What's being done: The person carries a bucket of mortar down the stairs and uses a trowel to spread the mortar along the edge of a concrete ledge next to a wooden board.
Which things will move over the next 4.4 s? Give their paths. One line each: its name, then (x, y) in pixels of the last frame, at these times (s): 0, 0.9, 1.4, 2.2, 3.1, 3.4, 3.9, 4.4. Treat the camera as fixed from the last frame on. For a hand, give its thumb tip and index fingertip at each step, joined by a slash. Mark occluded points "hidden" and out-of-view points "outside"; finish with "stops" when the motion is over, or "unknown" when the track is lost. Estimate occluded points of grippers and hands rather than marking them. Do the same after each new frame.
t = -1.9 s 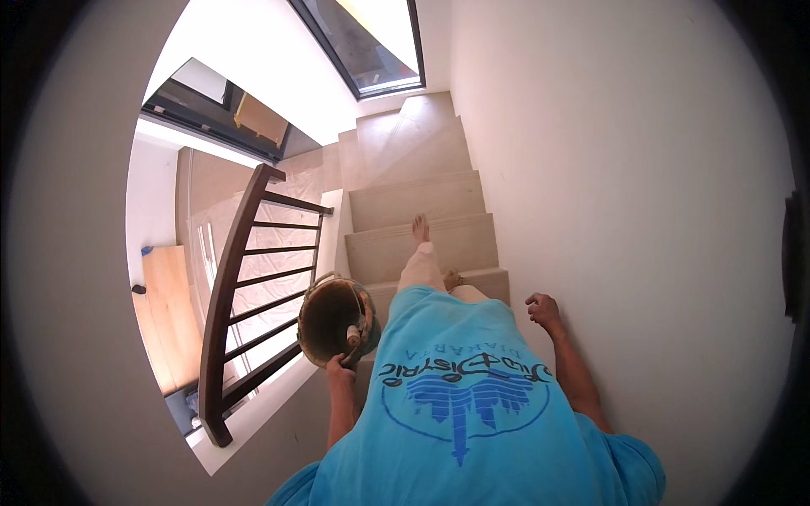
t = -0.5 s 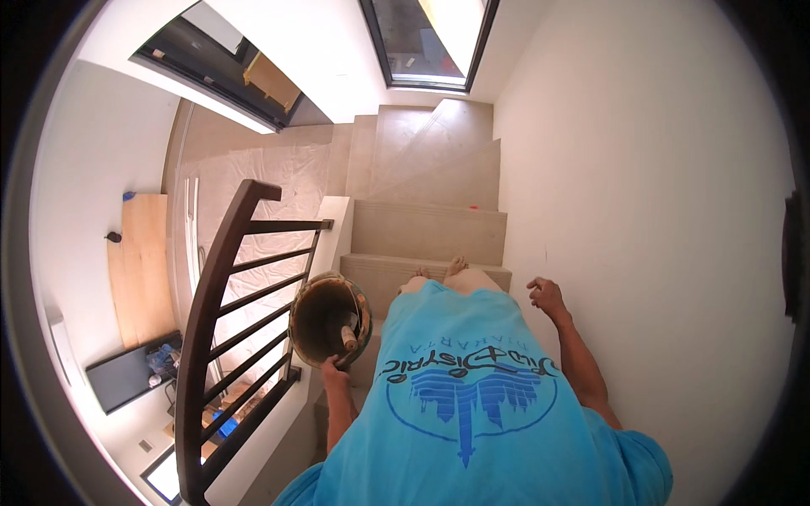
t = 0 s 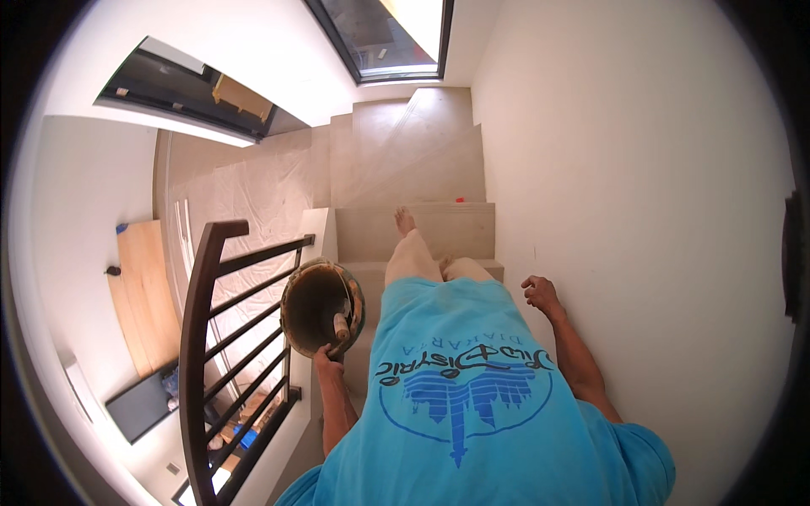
orange mortar-stained bucket: (320, 310) (324, 260) (326, 254) (324, 223) (327, 211) (329, 203) (325, 199) (319, 200)
green bucket: (328, 311) (331, 261) (334, 255) (330, 223) (334, 208) (334, 201) (329, 196) (323, 196)
wooden-handled trowel: (340, 323) (343, 272) (344, 267) (342, 235) (346, 216) (347, 207) (342, 196) (337, 194)
left hand: (329, 346)/(327, 343) (334, 295)/(331, 293) (335, 289)/(332, 287) (329, 251)/(330, 252) (340, 232)/(341, 237) (344, 223)/(344, 227) (340, 212)/(342, 218) (340, 207)/(342, 213)
right hand: (529, 293)/(524, 288) (498, 218)/(495, 217) (515, 225)/(512, 223) (505, 191)/(503, 190) (482, 131)/(479, 132) (486, 118)/(484, 119) (441, 105)/(440, 108) (418, 87)/(416, 90)

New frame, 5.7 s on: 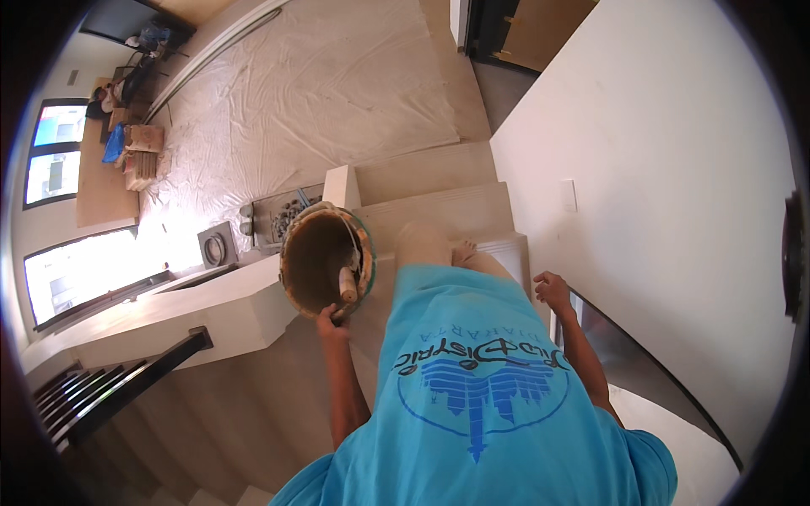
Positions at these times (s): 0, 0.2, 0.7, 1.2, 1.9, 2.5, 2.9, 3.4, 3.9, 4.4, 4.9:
orange mortar-stained bucket: (325, 261) (327, 258) (334, 235) (323, 237) (320, 231) (317, 236) (315, 240) (315, 230) (289, 259) (285, 266) (239, 278)
green bucket: (333, 262) (334, 259) (340, 234) (328, 237) (325, 231) (322, 234) (320, 238) (317, 226) (289, 256) (285, 263) (239, 275)
wooden-handled trowel: (347, 278) (347, 274) (354, 248) (344, 244) (336, 240) (335, 240) (333, 241) (331, 228) (299, 252) (290, 255) (242, 267)
left hand: (331, 306)/(329, 305) (330, 299)/(329, 300) (342, 280)/(340, 276) (334, 270)/(334, 272) (330, 259)/(329, 256) (331, 262)/(331, 262) (333, 261)/(333, 263) (331, 248)/(329, 249) (305, 272)/(307, 275) (291, 250)/(297, 260) (241, 265)/(247, 271)
right hand: (539, 289)/(536, 282) (541, 294)/(537, 290) (526, 258)/(526, 258) (514, 202)/(511, 201) (508, 236)/(507, 233) (481, 187)/(480, 185) (482, 183)/(482, 183) (447, 134)/(447, 133) (359, 142)/(363, 143) (202, 166)/(204, 165) (220, 174)/(224, 171)

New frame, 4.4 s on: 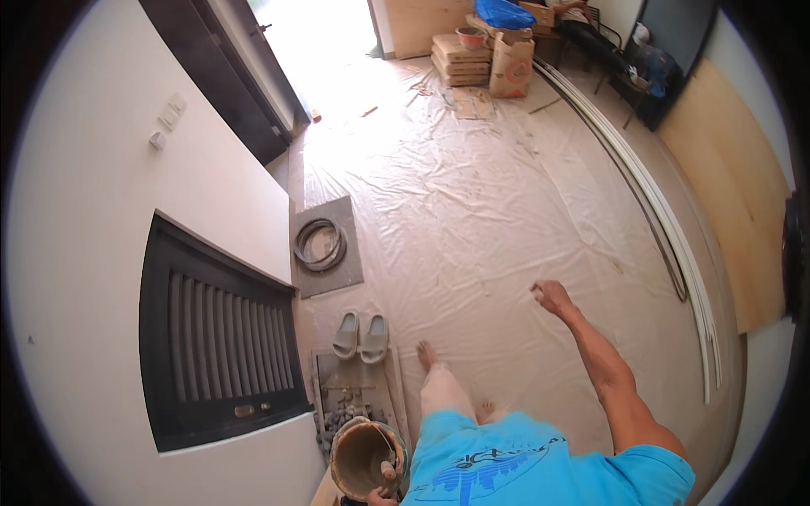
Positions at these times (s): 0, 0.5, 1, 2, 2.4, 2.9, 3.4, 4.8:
orange mortar-stained bucket: (367, 459) (320, 342) (307, 226) (298, 107) (312, 86) (311, 60) (317, 37) (318, 20)
green bucket: (372, 458) (327, 343) (313, 230) (300, 110) (314, 89) (313, 62) (319, 39) (318, 22)
wooden-handled trowel: (387, 469) (341, 354) (322, 236) (307, 112) (321, 89) (317, 61) (322, 39) (318, 22)
left hand: (397, 480)/(381, 479) (354, 383)/(343, 384) (329, 276)/(319, 278) (299, 141)/(295, 148) (321, 114)/(314, 117) (314, 79)/(310, 84) (314, 54)/(311, 60) (307, 34)/(307, 35)
right hand: (537, 297)/(535, 294) (514, 322)/(517, 326) (468, 168)/(467, 171) (416, 110)/(419, 115) (402, 40)/(403, 43) (393, 52)/(395, 56) unknown

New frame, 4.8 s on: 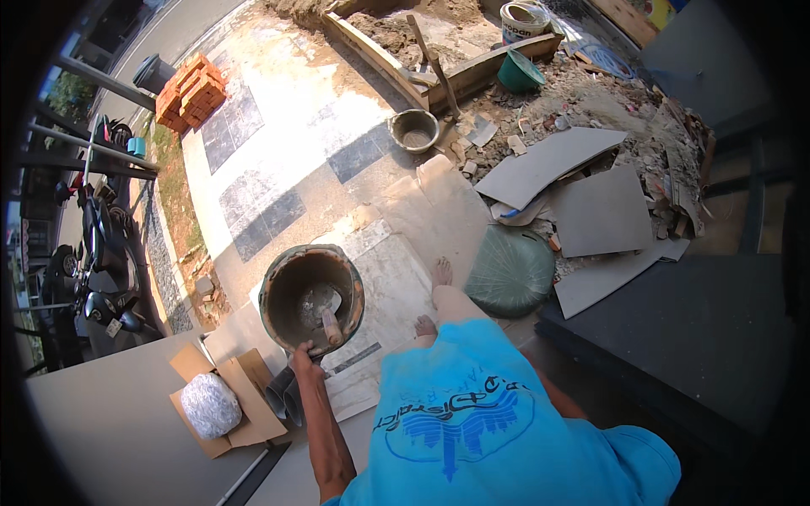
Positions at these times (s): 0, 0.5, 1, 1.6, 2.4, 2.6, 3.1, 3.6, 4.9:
orange mortar-stained bucket: (311, 299) (355, 191) (403, 164) (424, 170) (434, 189) stops
green bucket: (311, 295) (356, 175) (398, 144) (425, 150) (432, 172) (440, 171) stops
wooden-handled trowel: (328, 315) (365, 210) (406, 177) (428, 181) (438, 196) (436, 197) (436, 197) (436, 197) (431, 192)
left hand: (309, 341)/(305, 338) (333, 239)/(329, 236) (382, 206)/(379, 203) (406, 209)/(402, 209) (422, 227)/(419, 228) (416, 228)/(411, 229) (345, 197)/(340, 197) (390, 152)/(389, 150) (373, 146)/(372, 154)
right hand: (506, 351)/(510, 350) (504, 268)/(500, 264) (469, 258)/(467, 250) (458, 260)/(463, 251) (465, 256)/(467, 246) (461, 252)/(464, 243) (444, 244)/(449, 239) (453, 216)/(462, 212) (426, 201)/(424, 214)

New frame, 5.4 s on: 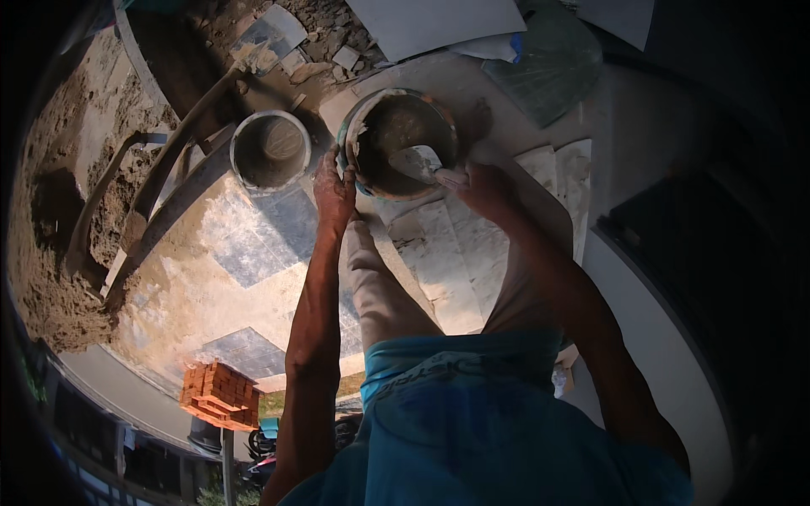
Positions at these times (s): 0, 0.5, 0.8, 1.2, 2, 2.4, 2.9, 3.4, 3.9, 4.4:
orange mortar-stained bucket: (400, 144) (401, 145) (402, 157) (366, 205) (290, 289) (274, 298) (262, 316) (263, 294) (227, 355) (227, 367)
wooden-handled trowel: (430, 168) (509, 177) (553, 176) (546, 188) (387, 192) (354, 220) (343, 238) (301, 240) (274, 261) (496, 235)
left hand: (351, 167)/(336, 148) (407, 167)/(399, 159) (441, 192)/(428, 198) (385, 226)/(393, 206) (265, 383)/(254, 353) (275, 404)/(254, 371) (210, 416)/(190, 375) (237, 359)/(228, 339) (220, 390)/(212, 386) (220, 387)/(216, 386)
right hand: (462, 187)/(470, 180) (533, 242)/(524, 227) (560, 243)/(543, 207) (510, 249)/(498, 222) (387, 242)/(378, 217) (369, 277)/(364, 233) (376, 289)/(362, 233) (353, 292)/(341, 241) (347, 304)/(337, 258) (519, 264)/(480, 235)

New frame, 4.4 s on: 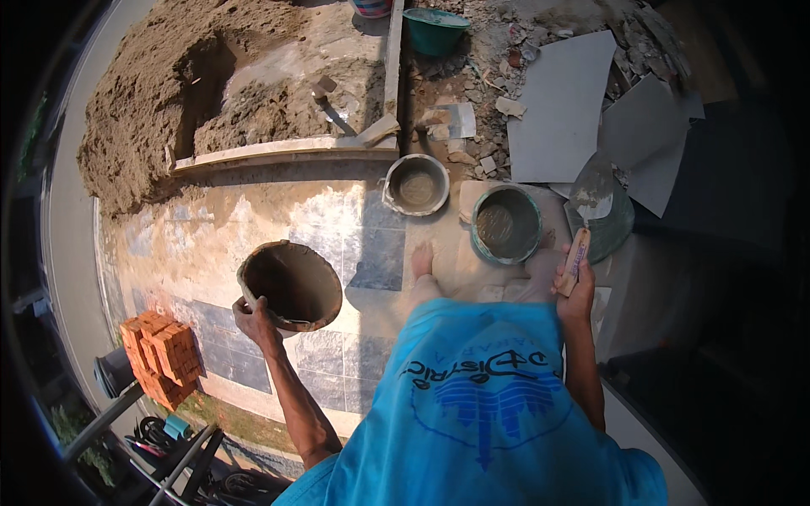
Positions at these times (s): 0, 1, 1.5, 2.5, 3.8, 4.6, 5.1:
orange mortar-stained bucket: (290, 286) (272, 269) (249, 219) (224, 112) (201, 122) (199, 133) (205, 132)
wooden-handled trowel: (585, 225) (515, 294) (481, 299) (269, 168) (275, 88) (271, 85) (236, 103)
left hand: (262, 299)/(250, 298) (235, 272)/(223, 266) (203, 227)/(195, 212) (184, 129)/(172, 126) (164, 125)/(162, 113) (166, 132)/(165, 121) (173, 122)/(176, 122)
right hand: (586, 258)/(567, 246) (501, 321)/(498, 310) (465, 333)/(466, 325) (300, 210)/(286, 171) (303, 114)/(284, 89) (289, 109)/(278, 80) (258, 124)/(250, 96)

